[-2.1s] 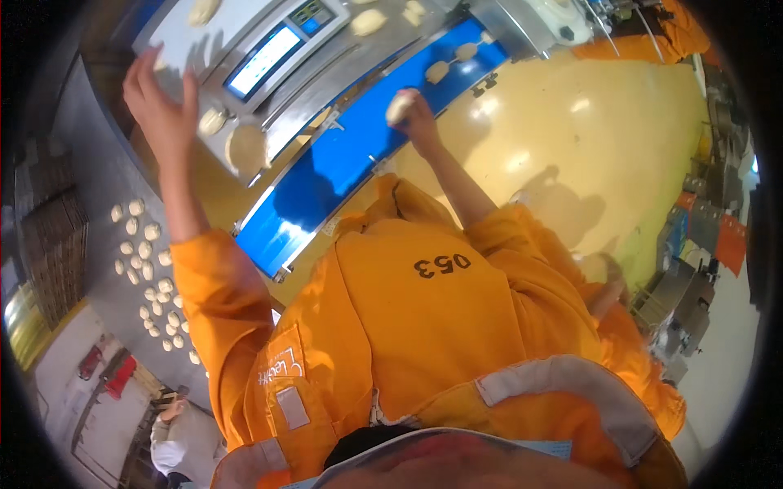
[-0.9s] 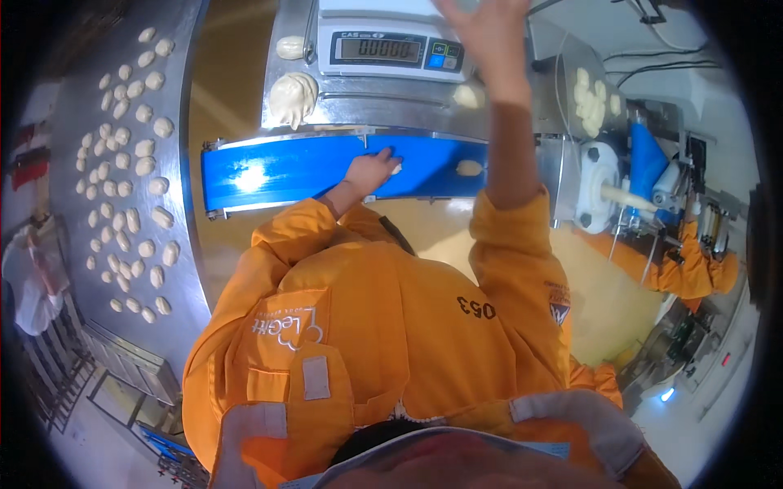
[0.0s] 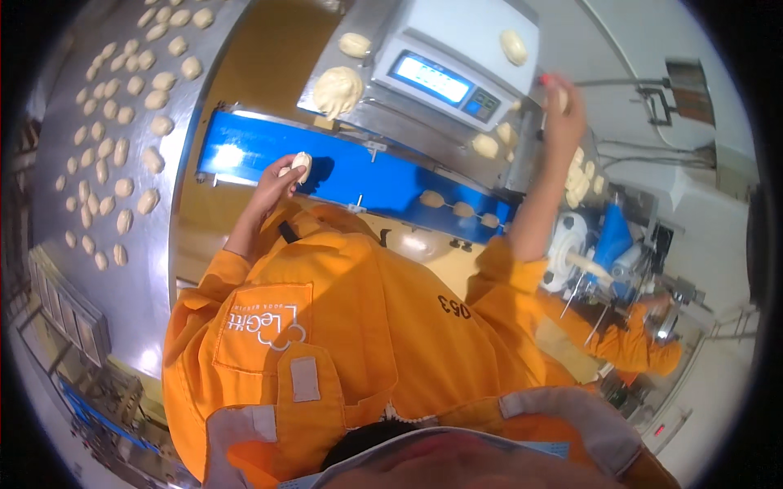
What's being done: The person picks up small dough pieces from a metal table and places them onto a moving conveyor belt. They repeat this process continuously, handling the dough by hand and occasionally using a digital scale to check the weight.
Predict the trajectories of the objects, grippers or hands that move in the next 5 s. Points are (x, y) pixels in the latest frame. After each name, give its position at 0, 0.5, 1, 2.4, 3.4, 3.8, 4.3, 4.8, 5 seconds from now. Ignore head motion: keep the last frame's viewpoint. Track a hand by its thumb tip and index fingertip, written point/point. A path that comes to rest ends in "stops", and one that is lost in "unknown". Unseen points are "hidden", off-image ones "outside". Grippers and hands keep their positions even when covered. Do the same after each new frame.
small oval dough piece: (514, 48) outside (100, 258) hidden hidden hidden hidden hidden hidden
small oval dough piece: (560, 99) (481, 0) hidden hidden hidden hidden hidden hidden hidden
small oval dough piece: (301, 166) (145, 221) (79, 328) hidden hidden hidden hidden hidden hidden
small oval dough piece: (285, 175) (151, 235) (96, 332) hidden hidden hidden hidden hidden hidden
small oval dough piece: hidden hidden hidden (452, 215) (613, 111) outside outside outside outside
small oval dough piece: hidden hidden hidden (450, 197) (595, 127) (457, 150) (447, 120) (168, 93) (111, 107)
small oval dough piece: hidden hidden hidden (412, 184) (384, 186) (282, 211) (253, 190) (156, 226) (107, 252)
small oval dough piece: hidden hidden hidden (482, 209) (405, 180) (291, 191) (249, 166) (112, 225) (53, 286)
left hand: (304, 169)/(304, 158) (156, 222)/(156, 209) (86, 319)/(88, 318) (391, 189)/(411, 175) (394, 184)/(397, 177) (289, 190)/(292, 180) (243, 161)/(255, 153) (137, 212)/(147, 198) (72, 255)/(75, 244)
right hand: (546, 87)/(554, 81) outside (110, 263)/(99, 254) (465, 212)/(464, 199) (580, 117)/(612, 117) (456, 147)/(461, 121) (474, 119)/(457, 83) outside outside

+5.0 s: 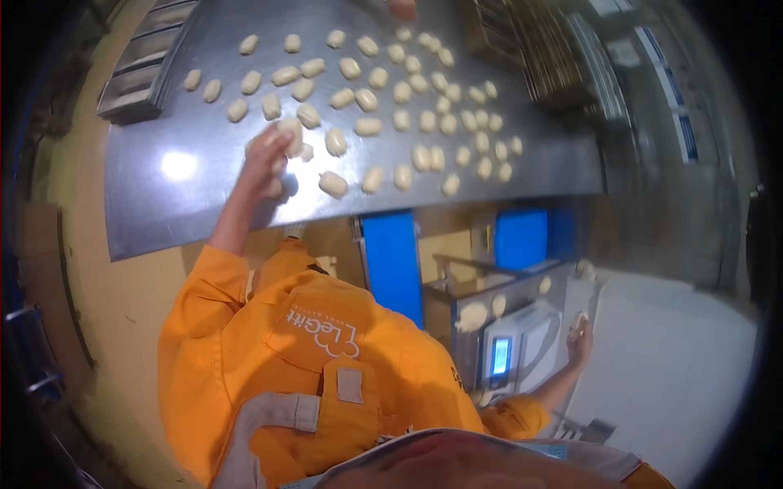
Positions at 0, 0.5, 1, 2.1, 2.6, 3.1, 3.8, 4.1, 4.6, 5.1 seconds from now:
small oval dough piece: (580, 322) (369, 12) (392, 20) hidden hidden hidden hidden hidden hidden hidden
small oval dough piece: (432, 158) (378, 21) (395, 45) hidden hidden hidden hidden hidden hidden hidden
small oval dough piece: (310, 193) (210, 51) (296, 22) hidden hidden hidden hidden hidden hidden hidden
small oval dough piece: (290, 134) (224, 14) (307, 3) hidden hidden hidden hidden hidden hidden hidden
small oval dough piece: hidden hidden hidden (413, 363) (416, 400) (437, 404) (488, 377) (512, 363) (546, 340) (585, 237)
small oval dough piece: hidden hidden hidden (429, 418) (422, 420) (426, 405) (520, 369) (416, 363) (547, 351) (579, 248)
small oval dough piece: hidden hidden hidden hidden (411, 342) (388, 326) (343, 295) (326, 285) hidden hidden
small oval dough piece: hidden hidden hidden (430, 404) (430, 404) (420, 377) (398, 319) (377, 300) (409, 297) (350, 166)
left hand: (293, 132)/(291, 119) (226, 35)/(225, 38) (309, 22)/(305, 21) (407, 347)/(424, 351) (422, 343)/(424, 343) (402, 358)/(415, 359) (368, 287)/(368, 283) (348, 270)/(343, 273) (367, 272)/(367, 265) (327, 189)/(328, 182)
right hand: (585, 315)/(580, 311) (368, 18)/(379, 6) (393, 44)/(407, 32) (410, 370)/(420, 369) (411, 401)/(424, 401) (433, 404)/(438, 402) (520, 363)/(534, 360) (427, 357)/(422, 344) (546, 342)/(554, 342) (585, 235)/(586, 229)

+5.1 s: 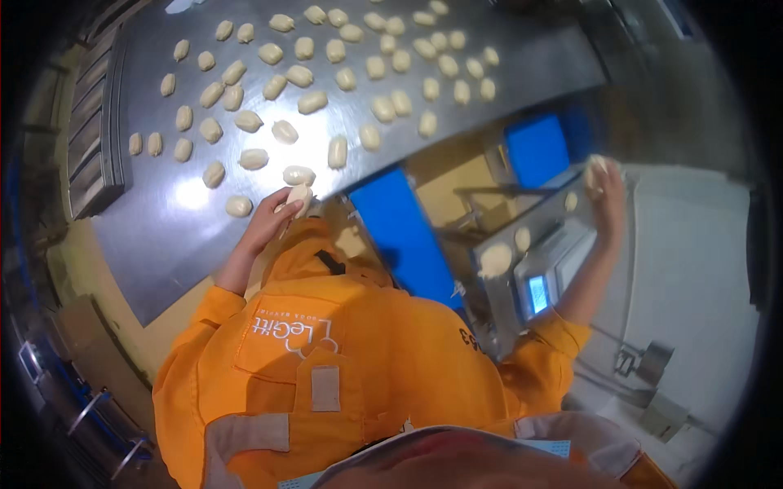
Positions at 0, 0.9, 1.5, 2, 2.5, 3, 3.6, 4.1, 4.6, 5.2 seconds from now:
small oval dough piece: (298, 198) outside hidden hidden hidden hidden hidden hidden hidden hidden
small oval dough piece: hidden hidden hidden (423, 283) (461, 349) (467, 359) (586, 296) (586, 296) (590, 275) (242, 160)
small oval dough piece: hidden hidden hidden (460, 345) (468, 358) (459, 362) (545, 317) (550, 319) (452, 253) (257, 138)
small oval dough piece: hidden hidden hidden (435, 310) (435, 310) (430, 304) (373, 259) (329, 225) (223, 186) (166, 199)
small oval dough piece: hidden hidden hidden hidden hidden hidden (375, 285) (328, 259) (250, 243) (153, 221)
left hand: (302, 208)/(303, 197) (215, 13)/(209, 19) outside (431, 268)/(445, 268) (436, 309)/(447, 313) (435, 323)/(452, 320) (392, 284)/(391, 271) (339, 246)/(339, 242) (222, 205)/(222, 191) (159, 202)/(150, 199)
right hand: (595, 167)/(595, 157) (319, 28)/(325, 10) (402, 244)/(403, 234) (422, 293)/(433, 285) (461, 359)/(474, 356) (475, 373)/(477, 366) (544, 322)/(561, 322) (554, 332)/(558, 319) (597, 273)/(594, 268) (242, 171)/(226, 149)

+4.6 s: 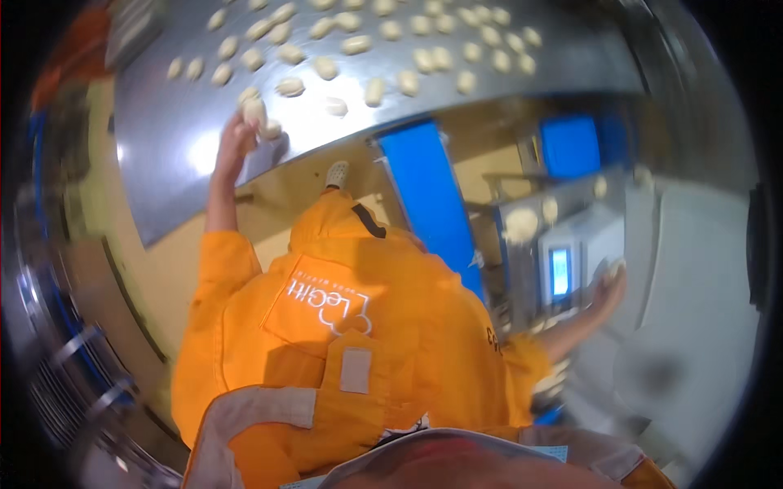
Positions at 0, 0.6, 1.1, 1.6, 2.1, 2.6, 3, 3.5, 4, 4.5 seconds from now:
small oval dough piece: (615, 268) (280, 82) (253, 58) hidden hidden hidden hidden hidden hidden hidden
small oval dough piece: (484, 204) (300, 63) (232, 16) hidden hidden hidden hidden hidden hidden hidden
small oval dough piece: (254, 114) (194, 122) (187, 129) hidden hidden hidden hidden hidden hidden hidden
small oval dough piece: (272, 171) (176, 136) hidden hidden hidden hidden hidden hidden hidden hidden
small oval dough piece: hidden hidden hidden hidden (441, 252) (463, 340) (462, 306) (522, 291) (601, 265) (601, 265)
small oval dough piece: hidden hidden hidden hidden (462, 318) (462, 318) (467, 314) (475, 307) (484, 298) (592, 292)
small oval dough piece: hidden hidden hidden hidden (449, 290) (449, 290) (449, 284) (448, 273) (398, 184) (407, 155)
small oval dough piece: hidden hidden hidden hidden hidden hidden (465, 288) (450, 275) (395, 210) (403, 187)
left hand: (252, 122)/(254, 113) (187, 116)/(178, 115) (175, 109)/(161, 95) outside (452, 203)/(477, 198) (446, 278)/(458, 289) (460, 294)/(474, 294) (460, 290)/(461, 285) (411, 194)/(413, 193) (420, 168)/(419, 167)
right hand: (623, 265)/(620, 261) (280, 89)/(268, 66) (230, 27)/(228, 6) (406, 151)/(408, 137) (444, 257)/(455, 250) (474, 348)/(480, 345) (466, 314)/(478, 313) (594, 339)/(611, 345) (497, 309)/(509, 298) (608, 285)/(601, 280)

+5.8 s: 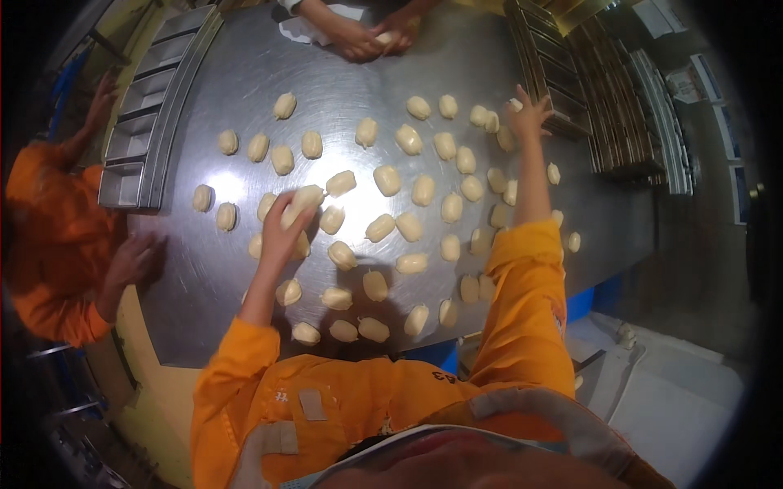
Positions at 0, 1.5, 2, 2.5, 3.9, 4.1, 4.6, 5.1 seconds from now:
small oval dough piece: hidden (435, 461) (435, 450) (419, 446) (549, 458) (550, 458) (550, 458) (555, 449)
small oval dough piece: hidden hidden hidden hidden (536, 472) (485, 483) (528, 487) (510, 433)
small oval dough piece: hidden (443, 447) (450, 451) hidden (435, 398) (430, 402) (418, 410) (385, 378)
small oval dough piece: hidden hidden (444, 459) (437, 440) (445, 411) (445, 412) (441, 409) (407, 382)
left hand: (307, 208)/(298, 195) (432, 440)/(442, 444) (455, 447)/(452, 446) (426, 432)/(440, 430) (435, 403)/(439, 395) (433, 407)/(435, 398) (430, 402)/(433, 388) (397, 378)/(397, 360)
right hand: (510, 106)/(519, 88) (442, 467)/(448, 464) (433, 457)/(445, 456) (422, 458)/(424, 448) (542, 479)/(550, 468) (493, 485)/(497, 475) (536, 487)/(535, 481) (560, 439)/(561, 440)

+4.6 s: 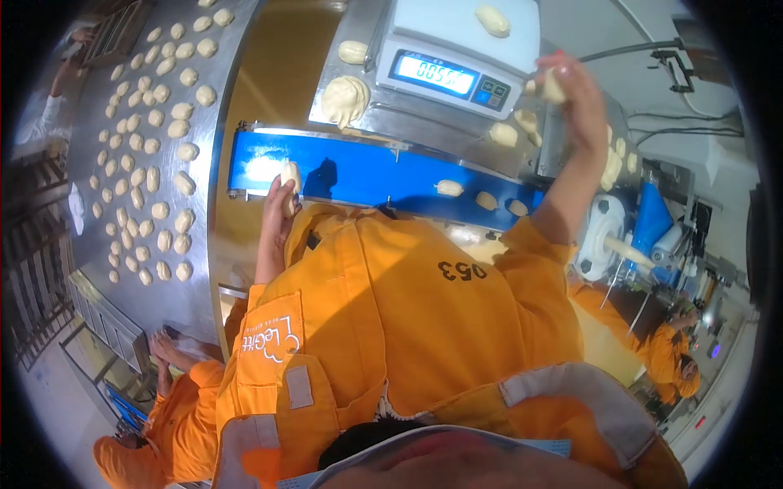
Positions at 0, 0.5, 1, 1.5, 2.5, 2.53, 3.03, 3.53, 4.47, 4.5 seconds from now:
small oval dough piece: (493, 21) (496, 12) (149, 163) hidden hidden hidden hidden hidden hidden hidden
small oval dough piece: (554, 86) (288, 99) (149, 162) (154, 148) hidden hidden hidden hidden hidden hidden
small oval dough piece: (291, 204) (222, 230) (149, 314) (150, 301) hidden hidden hidden hidden hidden hidden
small oval dough piece: (290, 177) (213, 215) (135, 306) (143, 292) hidden hidden hidden hidden hidden hidden
small oval dough piece: hidden hidden hidden hidden (412, 195) (428, 202) (463, 196) (550, 173) hidden hidden
small oval dough piece: hidden hidden hidden hidden (398, 191) (398, 191) (375, 171) (344, 189) (277, 232) (273, 231)
small oval dough piece: hidden hidden hidden hidden (449, 213) (449, 213) (449, 213) (431, 205) (279, 217) (273, 218)
small oval dough piece: hidden hidden hidden hidden (487, 216) (487, 216) (510, 204) (539, 188) (453, 134) (475, 108)
left hand: (293, 184)/(290, 173) (224, 218)/(225, 209) (143, 298)/(144, 299) (149, 291)/(140, 296) (318, 176)/(299, 152) (344, 187)/(337, 163) (382, 156)/(387, 153) (408, 197)/(411, 179) (267, 209)/(278, 194) (264, 208)/(274, 192)
right hand: (559, 70)/(545, 66) (490, 2)/(505, 3) (151, 170)/(153, 152) (171, 164)/(160, 146) (411, 194)/(420, 177) (425, 203)/(435, 187) (463, 198)/(467, 192) (550, 188)/(557, 169) (453, 140)/(445, 121) (477, 112)/(470, 93)

